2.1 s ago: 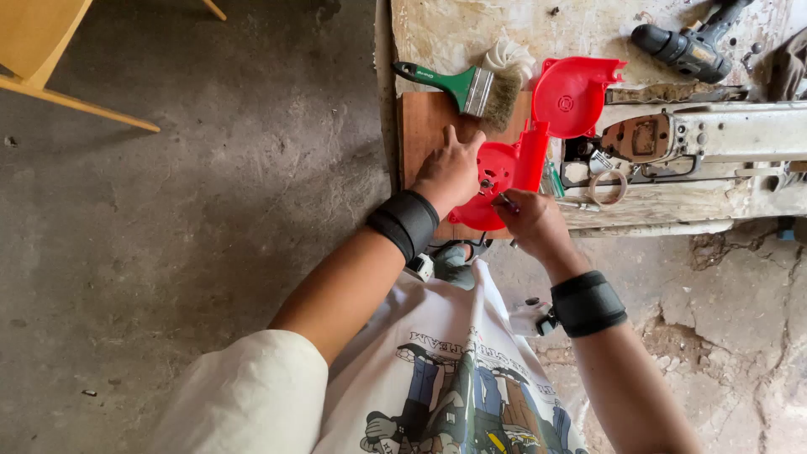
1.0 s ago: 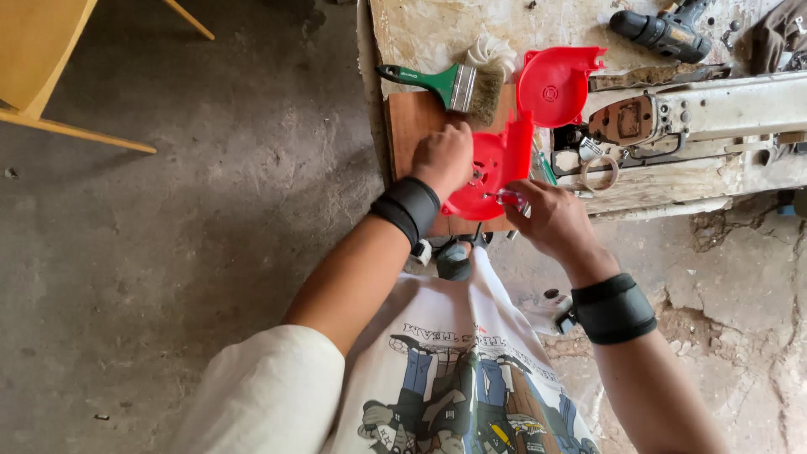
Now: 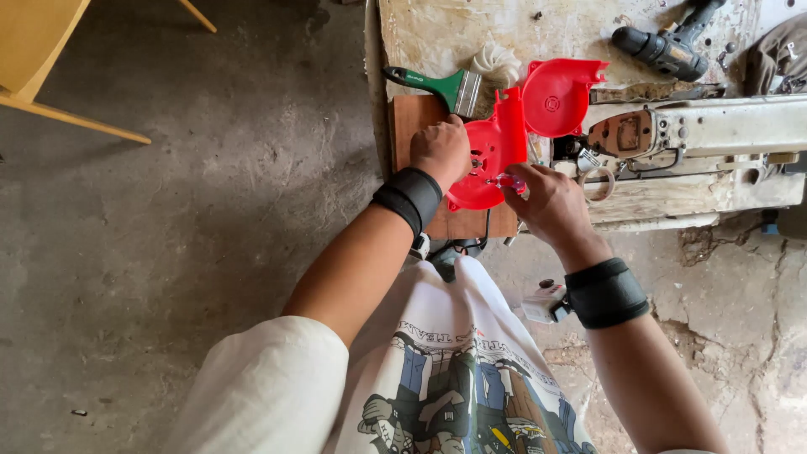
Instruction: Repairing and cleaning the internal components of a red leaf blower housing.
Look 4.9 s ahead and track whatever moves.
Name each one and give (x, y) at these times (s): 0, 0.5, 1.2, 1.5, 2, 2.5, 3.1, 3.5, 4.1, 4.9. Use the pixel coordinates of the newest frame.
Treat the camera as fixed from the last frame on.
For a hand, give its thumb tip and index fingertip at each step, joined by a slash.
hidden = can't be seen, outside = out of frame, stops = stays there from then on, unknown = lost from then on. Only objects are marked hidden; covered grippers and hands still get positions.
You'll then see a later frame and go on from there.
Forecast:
left hand: (457, 146)/(451, 132) (457, 148)/(451, 133) (458, 150)/(451, 132) (458, 147)/(452, 132) (456, 142)/(451, 130) (457, 146)/(450, 130) (458, 142)/(451, 126) (460, 147)/(451, 127) (464, 141)/(464, 114) (469, 154)/(460, 118)

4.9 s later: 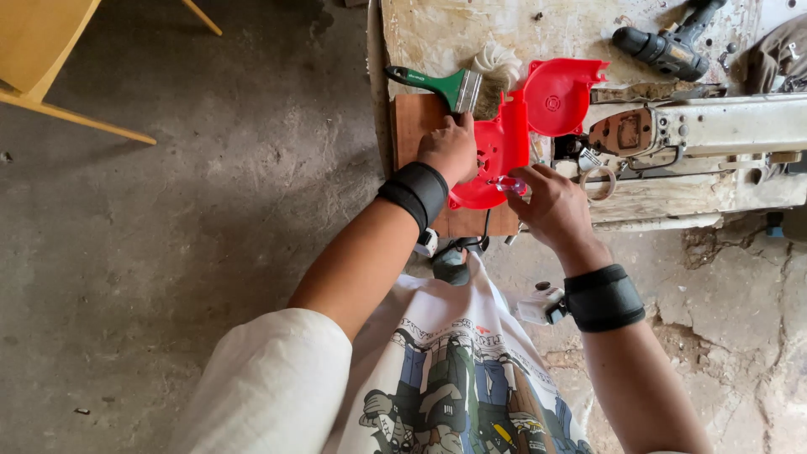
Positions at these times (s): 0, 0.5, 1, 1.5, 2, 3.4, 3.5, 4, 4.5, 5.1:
right hand: (507, 192)/(509, 177) (513, 191)/(504, 176) (514, 191)/(504, 176) (507, 185)/(525, 187) (506, 192)/(510, 176) (501, 186)/(514, 179) (505, 185)/(511, 174) (503, 193)/(501, 183) (504, 187)/(511, 174) (504, 194)/(503, 182)

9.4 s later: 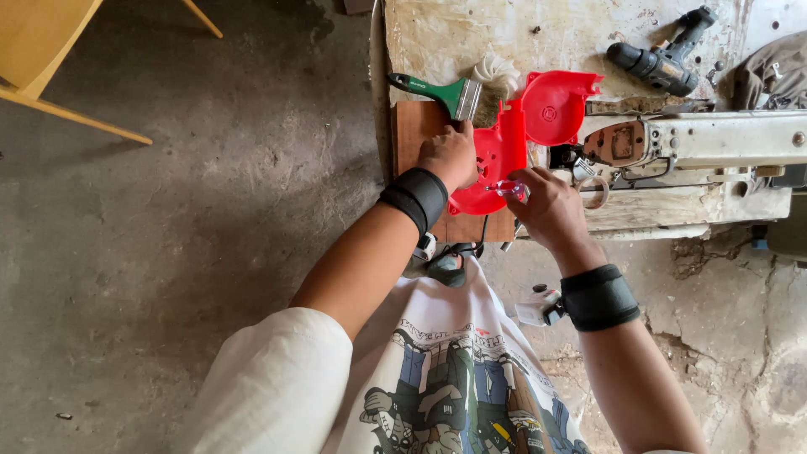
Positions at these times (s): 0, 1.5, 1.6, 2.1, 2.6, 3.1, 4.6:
right hand: (506, 193)/(511, 179) (501, 194)/(507, 181) (501, 194)/(507, 181) (501, 192)/(520, 195) (502, 194)/(506, 182) (506, 202)/(496, 188) (503, 196)/(507, 183)

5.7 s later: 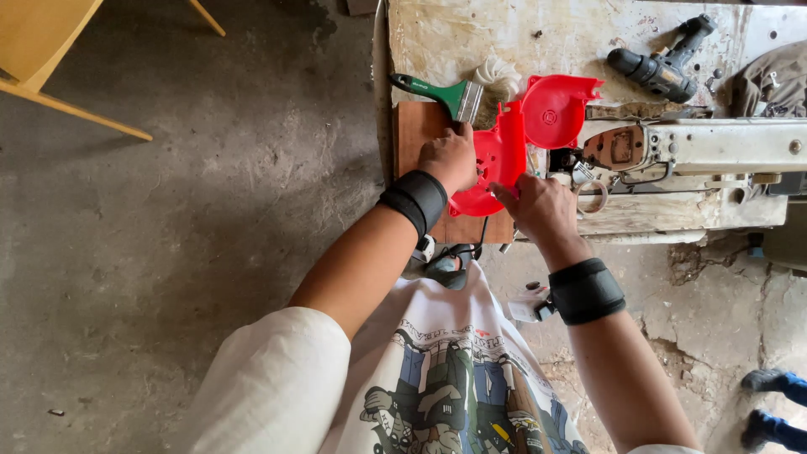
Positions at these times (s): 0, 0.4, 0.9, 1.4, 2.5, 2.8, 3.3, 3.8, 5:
right hand: (493, 190)/(518, 195) (506, 189)/(520, 179) (498, 196)/(502, 186) (496, 190)/(519, 198) (508, 199)/(499, 187) (511, 197)/(493, 188) (502, 198)/(497, 186) (503, 189)/(509, 176) (498, 200)/(504, 187)

